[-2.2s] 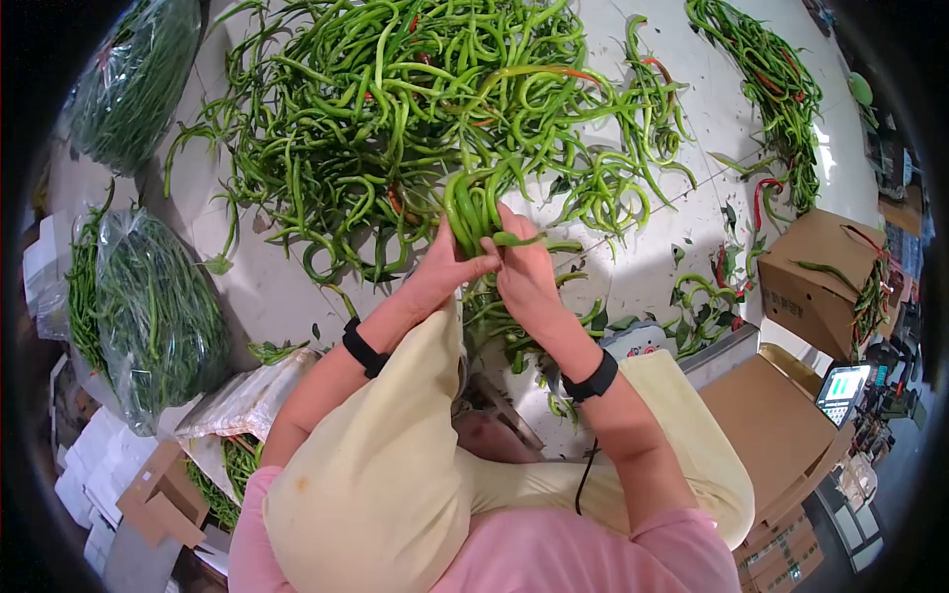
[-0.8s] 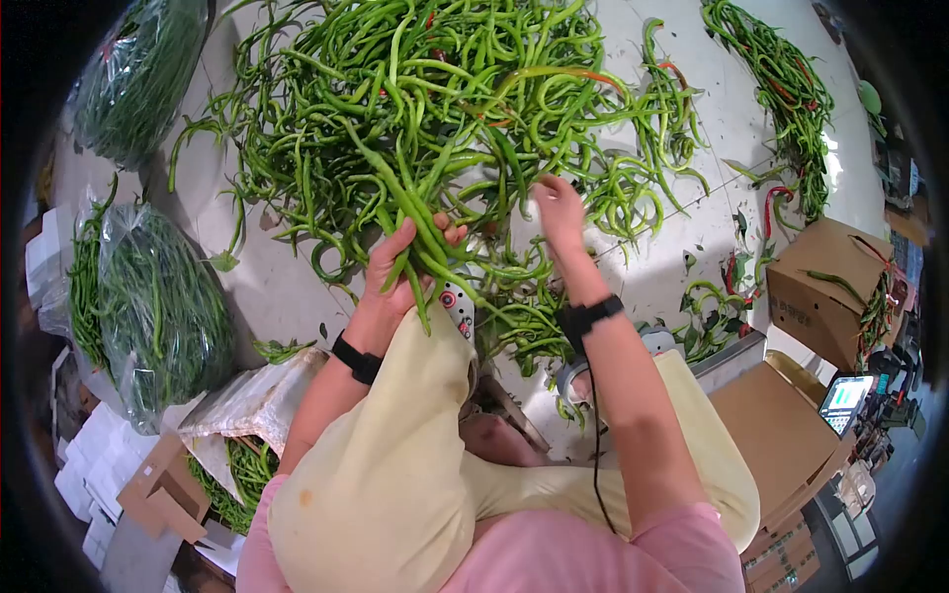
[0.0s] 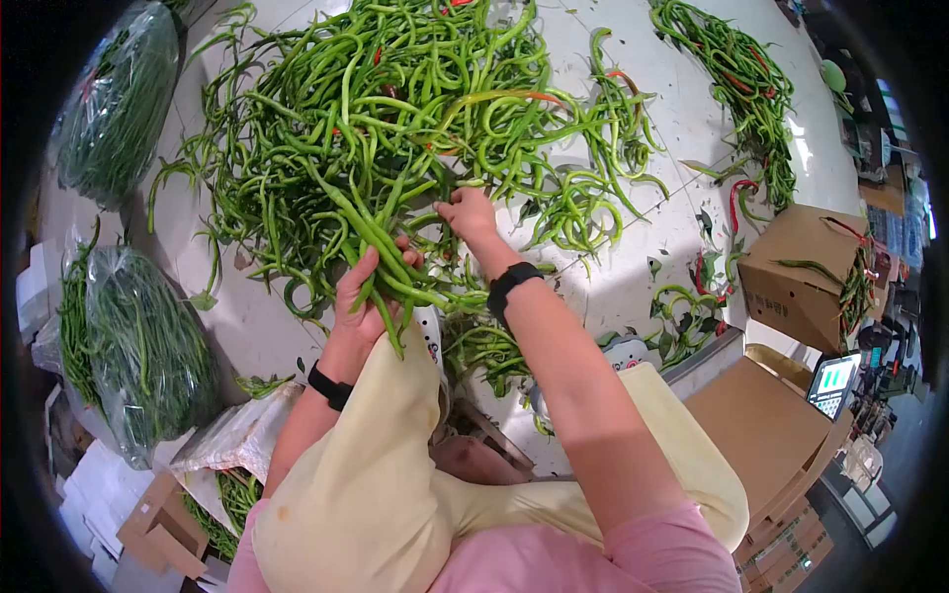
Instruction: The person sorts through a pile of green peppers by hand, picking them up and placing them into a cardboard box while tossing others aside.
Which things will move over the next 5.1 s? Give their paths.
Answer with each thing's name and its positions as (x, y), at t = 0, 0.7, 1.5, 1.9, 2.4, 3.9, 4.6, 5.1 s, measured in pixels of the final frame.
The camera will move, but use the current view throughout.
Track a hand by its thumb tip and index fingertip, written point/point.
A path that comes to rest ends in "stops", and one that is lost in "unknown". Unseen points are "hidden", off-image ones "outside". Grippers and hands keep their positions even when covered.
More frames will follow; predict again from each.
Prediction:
bunch of green peppers: (384, 255) (379, 247) (431, 248) (417, 234) (435, 214) (775, 537) hidden hidden
left hand: (368, 248)/(397, 239) (363, 240)/(389, 234) (412, 237)/(443, 218) (433, 251)/(442, 227) (439, 234)/(444, 205) outside (443, 293)/(454, 334) (448, 258)/(466, 258)
right hand: (435, 209)/(453, 203) (559, 145)/(548, 125) (512, 251)/(469, 273) (478, 291)/(458, 289) (459, 257)/(462, 208) (782, 542)/(787, 524) (886, 233)/(837, 123) (596, 172)/(612, 176)

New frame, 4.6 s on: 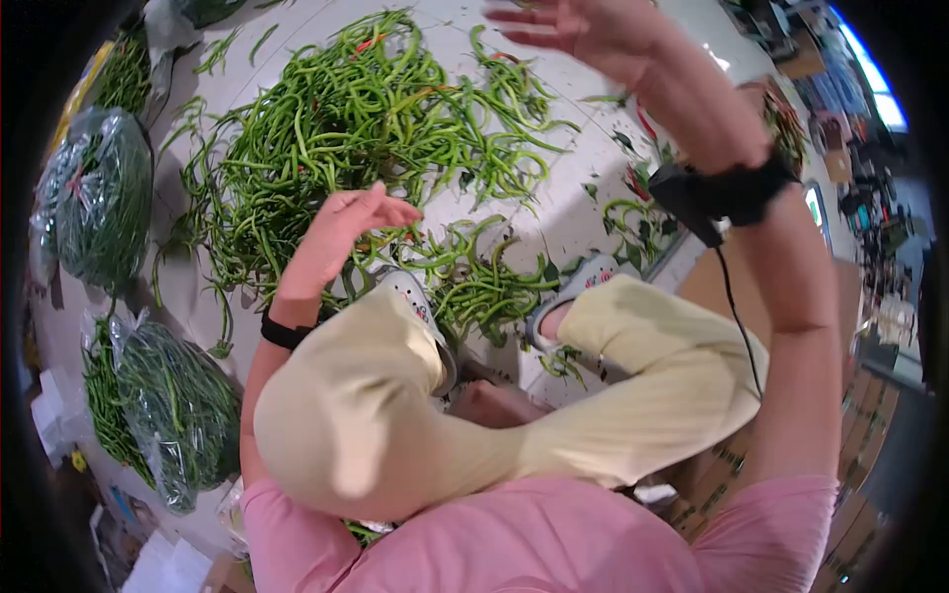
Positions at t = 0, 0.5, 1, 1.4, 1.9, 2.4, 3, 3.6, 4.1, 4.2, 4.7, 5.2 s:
bunch of green peppers: hidden hidden (449, 156) (429, 163) (390, 175) (368, 191) (376, 195) (374, 213) (362, 229) (363, 228) (368, 219) (364, 212)
left hand: (381, 184)/(400, 220) (398, 207)/(414, 208) (427, 170)/(439, 170) (441, 189)/(451, 181) (403, 186)/(414, 180) (381, 192)/(391, 188) (389, 198)/(401, 186) (391, 209)/(392, 203) (372, 227)/(378, 225) (375, 227)/(381, 225) (389, 226)/(387, 216) (385, 222)/(380, 213)
right hand: outside (508, 132)/(523, 131) (468, 171)/(473, 168) (433, 128)/(418, 143) (492, 107)/(491, 110) (483, 154)/(481, 140) (472, 156)/(473, 148) (470, 175)/(470, 175) (436, 215)/(438, 203) (450, 198)/(450, 187) (441, 221)/(438, 215) (527, 173)/(529, 161)

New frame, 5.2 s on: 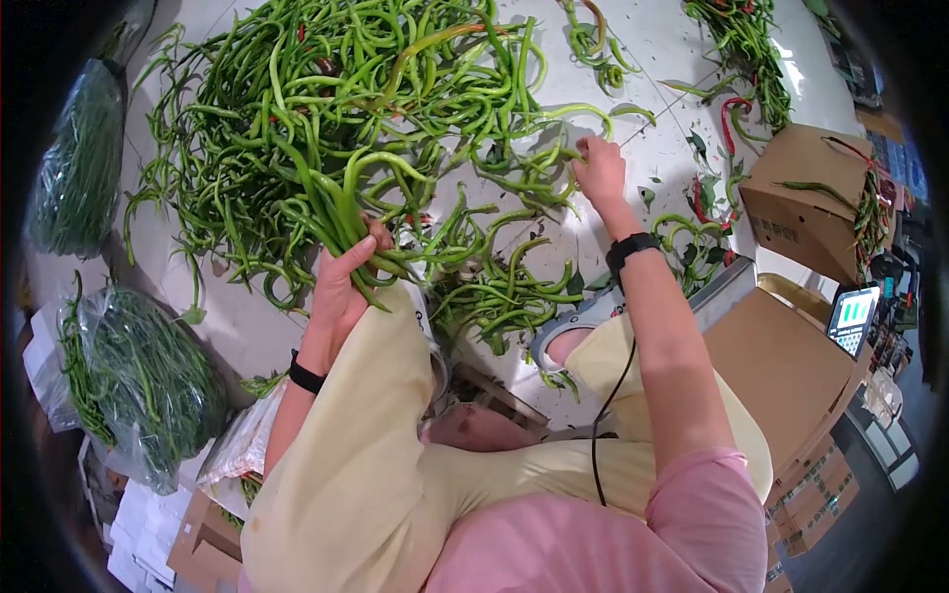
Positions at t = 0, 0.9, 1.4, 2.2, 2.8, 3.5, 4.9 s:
bunch of green peppers: (344, 219) (333, 219) (322, 214) (266, 267) (836, 513) hidden hidden
handful of curly green peppers: hidden (531, 133) (849, 261) hidden hidden hidden hidden
left hand: (373, 242)/(368, 217) (351, 232)/(357, 216) (343, 234)/(351, 208) (289, 291)/(305, 269) unknown
right hand: (578, 161)/(584, 146) (555, 131)/(554, 110) (876, 232)/(861, 204) (848, 453)/(864, 432) (836, 510)/(875, 486) (662, 235)/(636, 154) (490, 72)/(506, 51)

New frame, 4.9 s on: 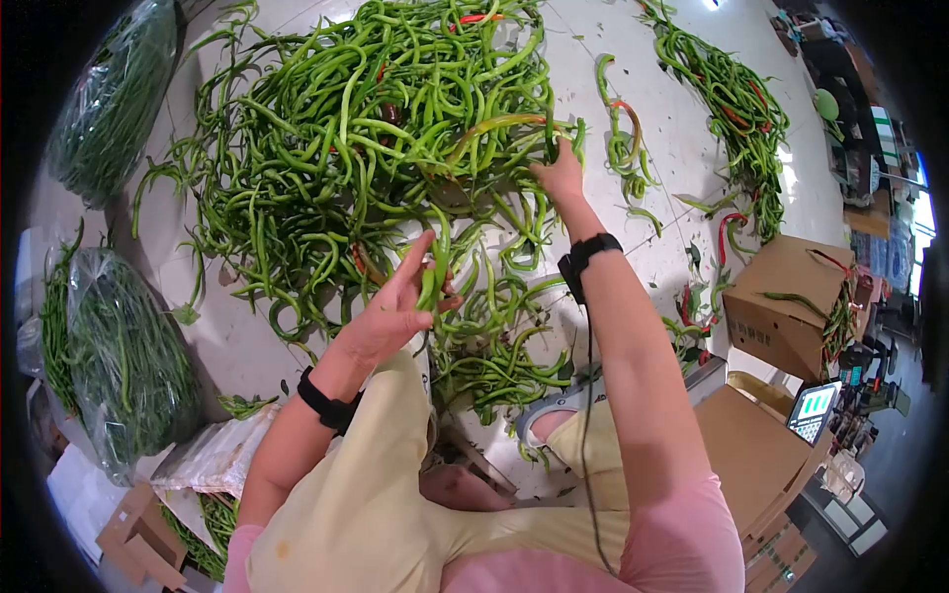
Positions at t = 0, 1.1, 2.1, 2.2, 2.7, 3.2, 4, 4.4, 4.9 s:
bunch of green peppers: (436, 267) (430, 268) (406, 273) (402, 269) (418, 284) (401, 273) (339, 294) (358, 289) (343, 277)
left hand: (434, 318)/(436, 232) (437, 307)/(439, 249) (397, 274)/(421, 259) (395, 270)/(417, 250) (410, 280)/(428, 254) (391, 273)/(412, 252) (357, 292)/(355, 252) (377, 303)/(376, 261) (363, 278)/(359, 240)
right hand: (537, 165)/(554, 147) (625, 189)/(622, 189) (540, 224)/(556, 225) (547, 219)/(557, 220) (506, 299)/(507, 278) (556, 248)/(553, 243) (502, 238)/(508, 225) (537, 258)/(520, 253) (541, 188)/(541, 176)

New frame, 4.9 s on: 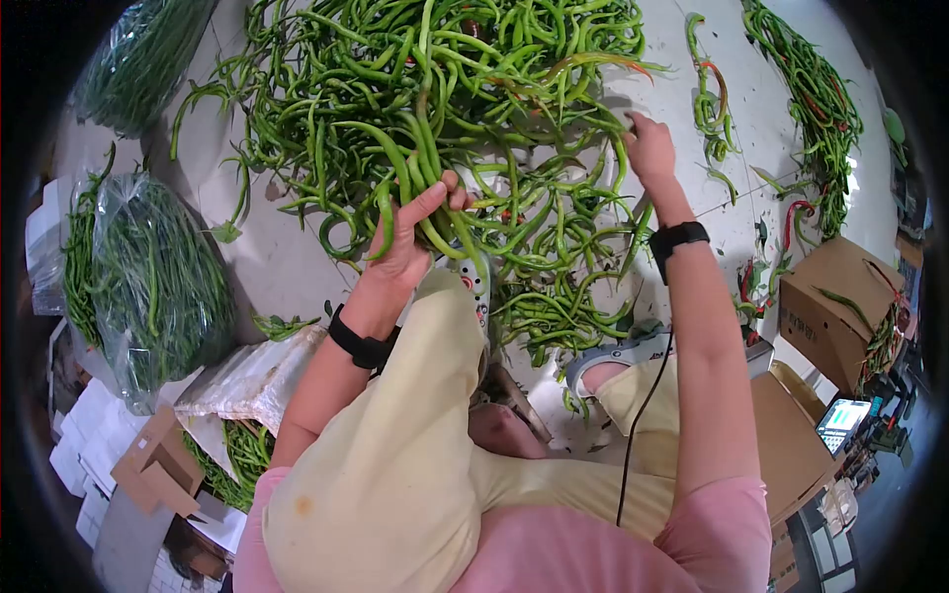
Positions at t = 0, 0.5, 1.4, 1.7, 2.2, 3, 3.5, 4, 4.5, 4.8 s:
bunch of green peppers: (421, 185) (466, 206) (472, 199) (489, 200) (421, 205) (394, 210) (356, 219) (345, 213) (439, 202) (599, 227)
left hand: (447, 187)/(441, 148) (488, 207)/(495, 191) (505, 219)/(492, 160) (530, 228)/(502, 164) (412, 200)/(433, 164) (399, 210)/(406, 167) (343, 217)/(362, 167) (339, 212)/(353, 170) (436, 209)/(434, 161) (537, 315)/(577, 219)
right hand: (630, 129)/(631, 118) (515, 274)/(512, 262) (703, 193)/(696, 184) (512, 266)/(508, 236) (599, 127)/(609, 119) (508, 177)/(519, 169) (575, 165)/(571, 137) (562, 169)/(568, 162) (433, 283)/(472, 181) (555, 261)/(566, 208)

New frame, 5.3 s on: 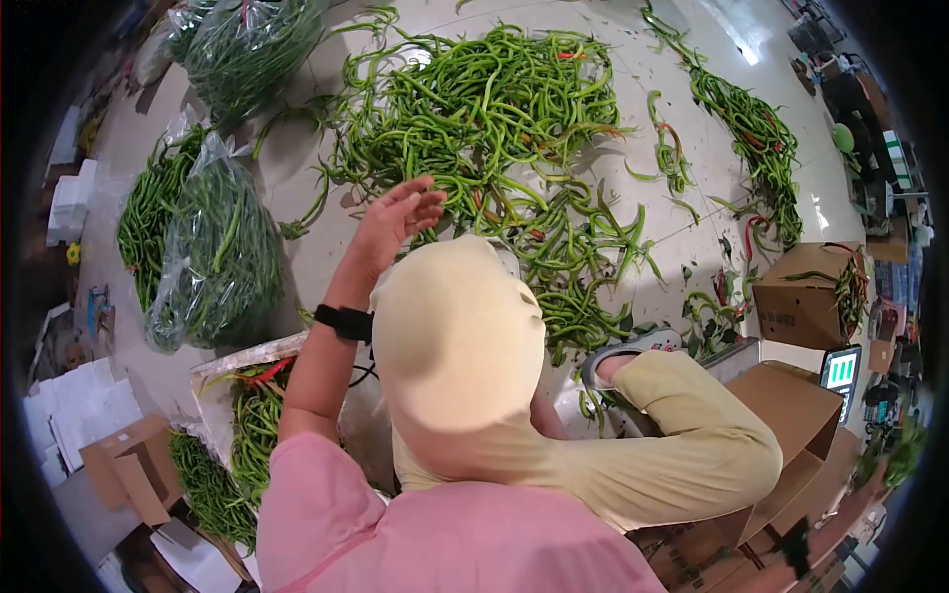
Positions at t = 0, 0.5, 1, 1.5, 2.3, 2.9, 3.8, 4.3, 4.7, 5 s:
bunch of green peppers: hidden hidden hidden hidden (477, 151) (511, 163) (477, 177) (483, 199) (503, 185) (501, 176)
handful of long green peppers: hidden hidden hidden (505, 122) (615, 157) (608, 164) hidden hidden hidden hidden
handful of green peppers: hidden hidden hidden hidden hidden hidden hidden hidden (555, 122) (582, 149)
left hand: (416, 197)/(430, 183) (495, 176)/(484, 164) (496, 168)/(491, 151) (505, 155)/(498, 124) (476, 156)/(481, 155) (507, 144)/(512, 144) (464, 147)/(480, 148) (477, 173)/(474, 172) (492, 157)/(488, 158) (478, 146)/(481, 146)
right hand: (866, 441)/(872, 424) (788, 302)/(796, 238) (501, 131)/(506, 105) (504, 143)/(500, 142) (621, 160)/(608, 150) (598, 173)/(605, 152) (560, 136)/(567, 133) (644, 192)/(651, 181) (542, 140)/(561, 120) (594, 156)/(587, 149)

